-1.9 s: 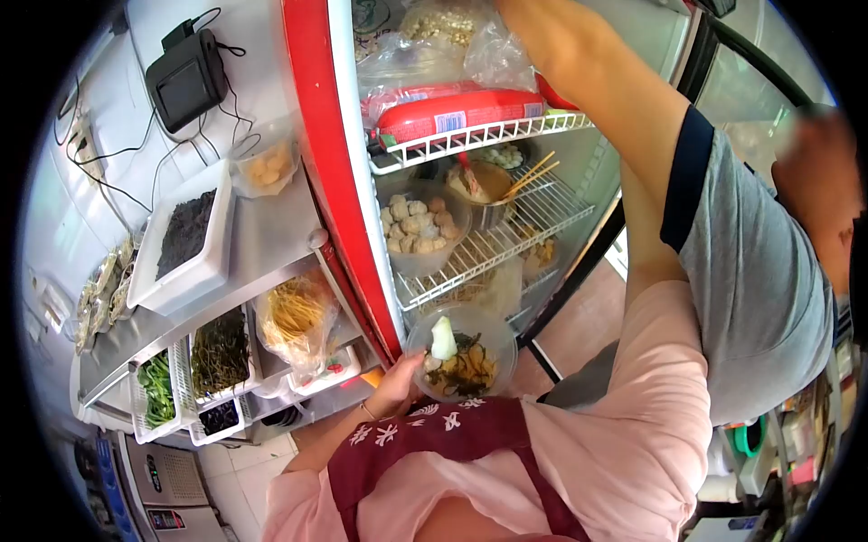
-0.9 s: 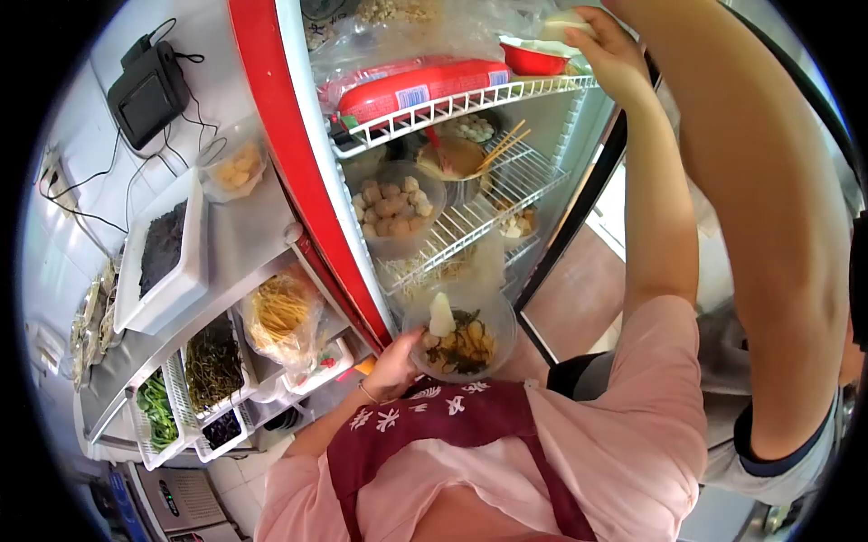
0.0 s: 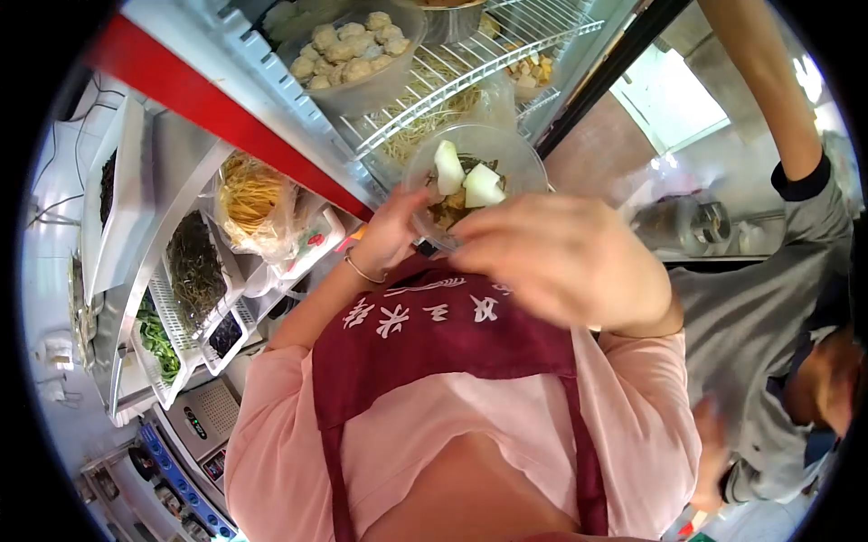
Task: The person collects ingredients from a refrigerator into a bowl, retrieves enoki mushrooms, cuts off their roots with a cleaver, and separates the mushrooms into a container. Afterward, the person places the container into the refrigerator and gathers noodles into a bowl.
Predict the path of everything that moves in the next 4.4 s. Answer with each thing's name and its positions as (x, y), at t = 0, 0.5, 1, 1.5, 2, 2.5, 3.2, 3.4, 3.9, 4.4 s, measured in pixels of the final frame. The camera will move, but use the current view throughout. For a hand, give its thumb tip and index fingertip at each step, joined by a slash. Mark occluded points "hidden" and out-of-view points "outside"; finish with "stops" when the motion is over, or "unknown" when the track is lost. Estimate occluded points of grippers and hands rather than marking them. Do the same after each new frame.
clear plastic bowl: (475, 183) (476, 184) (477, 181) (473, 184) (465, 184) (465, 172) (462, 168) (463, 169) (466, 169) (475, 175)
white melon slice: (483, 187) (482, 188) (483, 148) outside hidden hidden hidden hidden hidden hidden
metal bowl of pale melon slices: hidden hidden (309, 1) (309, 1) (309, 1) (309, 1) hidden hidden hidden outside
left hand: (421, 188)/(438, 174) (424, 180)/(439, 163) (425, 175)/(442, 157) (414, 175)/(442, 169) (404, 183)/(430, 170) (413, 174)/(424, 161) (414, 178)/(422, 162) (413, 179)/(421, 164) (418, 175)/(423, 160) (421, 177)/(441, 170)
right hand: (506, 265)/(479, 253) (501, 202)/(476, 179) (505, 155)/(491, 140) outside unknown

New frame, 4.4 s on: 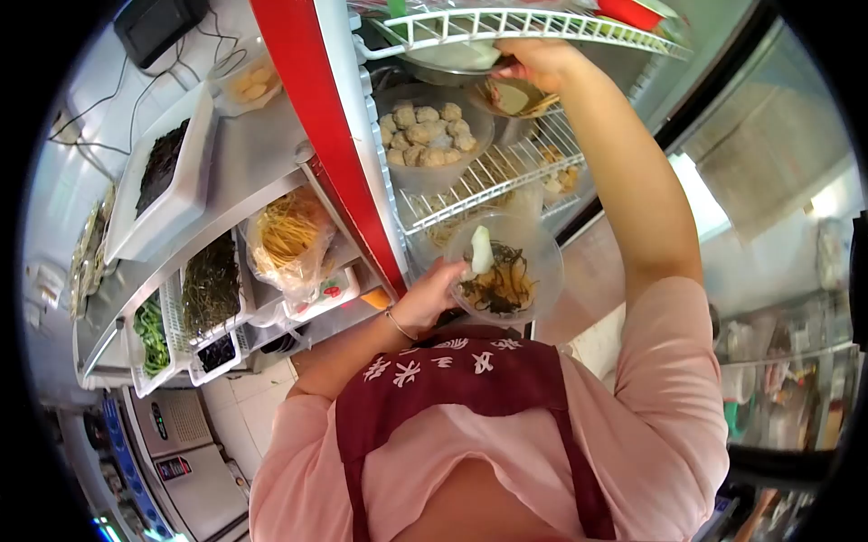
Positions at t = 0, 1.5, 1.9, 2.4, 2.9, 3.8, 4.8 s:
clear plastic bowl: (502, 268) (505, 256) (497, 252) (488, 251) (489, 256) (490, 262) (501, 256)
metal bowl of pale melon slices: (453, 58) (586, 109) hidden hidden hidden hidden (590, 116)
left hand: (457, 261)/(473, 258) (462, 248)/(477, 239) (459, 245)/(469, 242) (450, 244)/(455, 234) (445, 247)/(450, 242) (448, 251)/(457, 246) (459, 244)/(474, 242)
right hand: (494, 42)/(489, 39) (606, 124)/(604, 122) (536, 65)/(526, 56) (369, 76)/(375, 71) (369, 68)/(377, 62) (372, 69)/(383, 61) (521, 208)/(516, 199)

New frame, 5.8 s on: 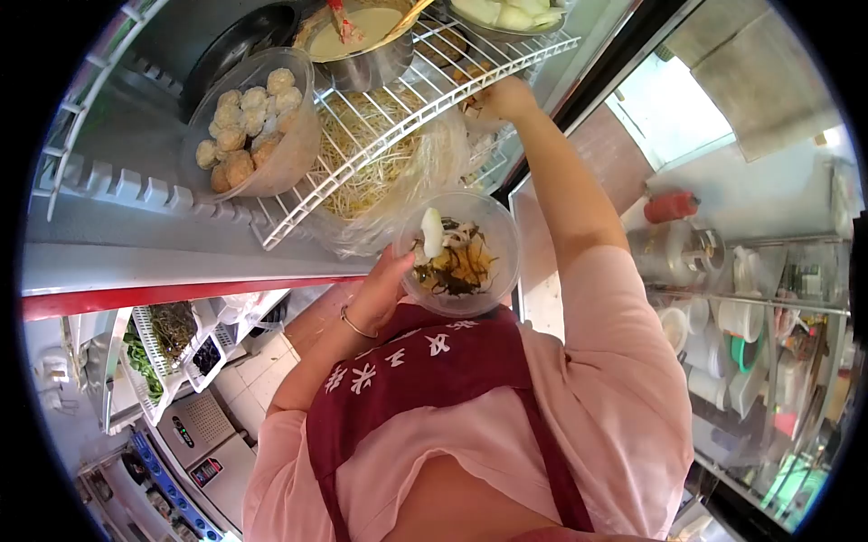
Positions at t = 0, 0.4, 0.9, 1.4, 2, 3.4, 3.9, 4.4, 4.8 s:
clear plastic bowl: (456, 252) (445, 247) (424, 259) (438, 255) (473, 240) (476, 225) (477, 231) (459, 236) (424, 263)
pale mushroom strips: (457, 232) (444, 228) (424, 232) (439, 228) (470, 219) hidden hidden hidden hidden
handful of small tofu cubes: hidden hidden hidden hidden (487, 99) (464, 229) (462, 234) (444, 240) (409, 269)
large tofu slice: hidden hidden hidden hidden hidden hidden hidden (484, 172) (432, 279)
left hand: (413, 249)/(419, 227) (399, 254)/(400, 229) (371, 268)/(375, 238) (389, 260)/(391, 233) (427, 234)/(434, 219) (430, 220)/(435, 209) (431, 222)/(439, 208) (411, 225)/(422, 212) (382, 258)/(384, 234)
right hand: (480, 93)/(482, 82) (524, 93)/(536, 91) (514, 109)/(515, 110) (472, 96)/(471, 79) (488, 96)/(492, 83) (499, 105)/(495, 96) (490, 101)/(485, 92) (490, 146)/(476, 130) (419, 239)/(397, 231)

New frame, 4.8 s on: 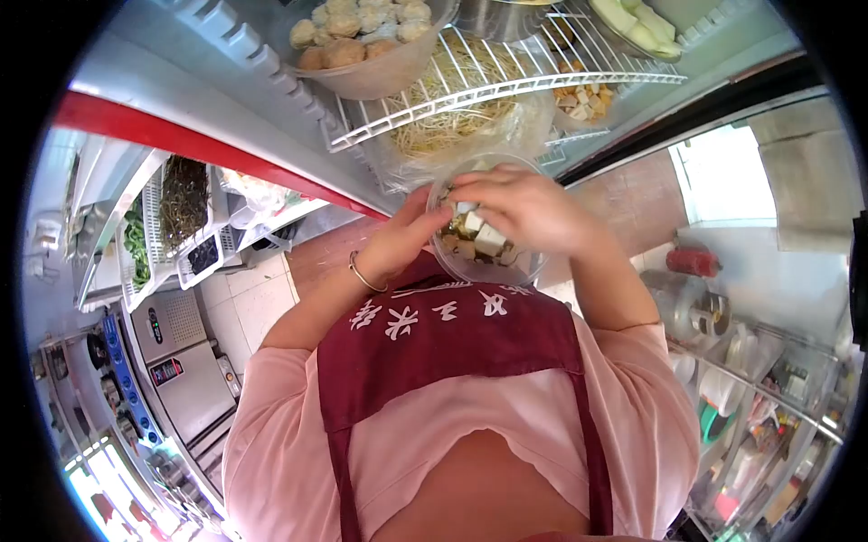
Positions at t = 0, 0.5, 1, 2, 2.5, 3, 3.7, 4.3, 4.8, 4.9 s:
clear plastic bowl: (488, 221) (450, 228) (445, 229) (412, 216) (413, 217) (413, 219) (418, 219) (417, 227) (409, 241) (409, 242)
handful of small tofu cubes: (471, 221) (443, 229) (434, 240) (404, 229) (403, 227) (400, 231) (404, 229) (402, 235) (392, 251) (392, 251)
large tofu slice: (491, 238) (460, 255) (458, 260) (420, 250) (414, 253) (415, 255) (419, 253) (416, 262) (408, 280) (408, 280)
left hand: (452, 200)/(455, 179) (384, 213)/(404, 189) (378, 225)/(410, 208) (363, 219)/(386, 200) (360, 218)/(385, 213) (354, 217)/(388, 204) (362, 218)/(390, 202) (356, 217)/(387, 206) (345, 224)/(379, 218) (345, 225)/(378, 221)
right hand: (502, 194)/(484, 177) (579, 193)/(533, 153) unknown

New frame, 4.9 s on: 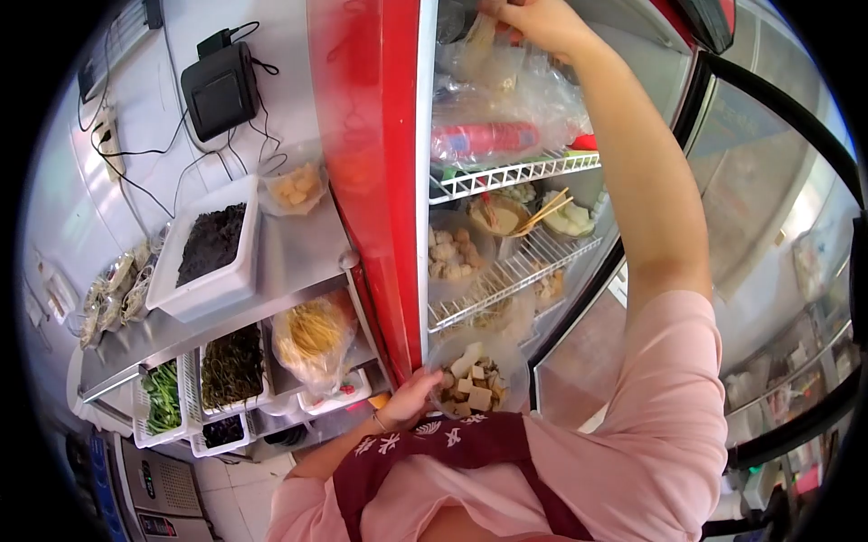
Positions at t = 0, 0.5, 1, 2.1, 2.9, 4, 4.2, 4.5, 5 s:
clear plastic bowl: (477, 375) (480, 371) (487, 380) (484, 380) (477, 373) (485, 348) (488, 336) (489, 330) (480, 333)
large tofu slice: (480, 398) (481, 391) (488, 396) (482, 399) (487, 391) (494, 364) (498, 349) hidden hidden
bunch of enoki mushrooms: (479, 39) (520, 286) (480, 352) (474, 379) (476, 375) (484, 351) (485, 339) (480, 332) (474, 341)
handful of bean sprouts: hidden hidden hidden hidden hidden hidden (483, 286) (475, 320) (468, 330)
left hand: (439, 370)/(454, 370) (440, 364)/(452, 361) (455, 367)/(462, 363) (452, 369)/(459, 367) (444, 372)/(448, 365) (456, 347)/(461, 349) (464, 330)/(470, 338) (459, 315)/(465, 324) (449, 325)/(456, 330)
right hand: (478, 5)/outside (527, 268)/(522, 244) (480, 355)/(480, 345) (477, 368)/(469, 359) (491, 328)/(485, 325) (468, 290)/(461, 279) (472, 280)/(469, 267) (472, 314)/(465, 301) (473, 332)/(462, 319)

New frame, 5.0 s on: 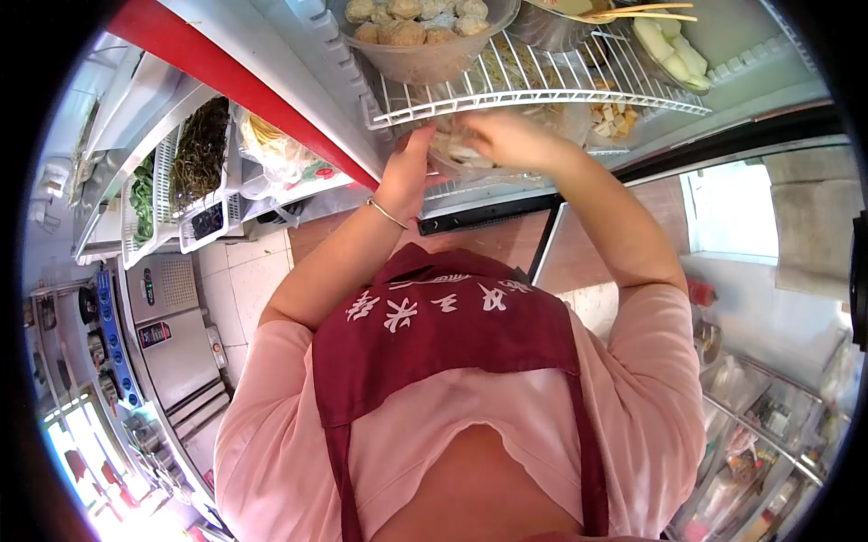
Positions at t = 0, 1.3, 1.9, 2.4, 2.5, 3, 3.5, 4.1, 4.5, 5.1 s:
clear plastic bowl: (477, 146) (460, 162) (460, 167) (406, 237) (380, 249) (243, 286) (180, 312) (171, 313) (165, 306) (140, 292)
handful of bean sprouts: (457, 137) (445, 166) (461, 168) (403, 240) (376, 257) (245, 291) (180, 311) (171, 312) (165, 305) (141, 293)
left hand: (427, 122)/(444, 131) (414, 149)/(429, 147) (410, 170)/(421, 157) (358, 258)/(359, 226) (337, 280)/(335, 247) (224, 320)/(226, 297) (178, 339)/(178, 328) (168, 339)/(172, 329) (162, 331)/(165, 322) (138, 315)/(143, 307)
right hand: (464, 142)/(455, 117) (452, 166)/(440, 141) (520, 136)/(514, 125) (415, 225)/(398, 208) (378, 247)/(355, 234) (198, 283)/(187, 281) (133, 226)/(136, 221) (139, 216)/(142, 213) (128, 207)/(131, 202) (128, 198)/(126, 195)

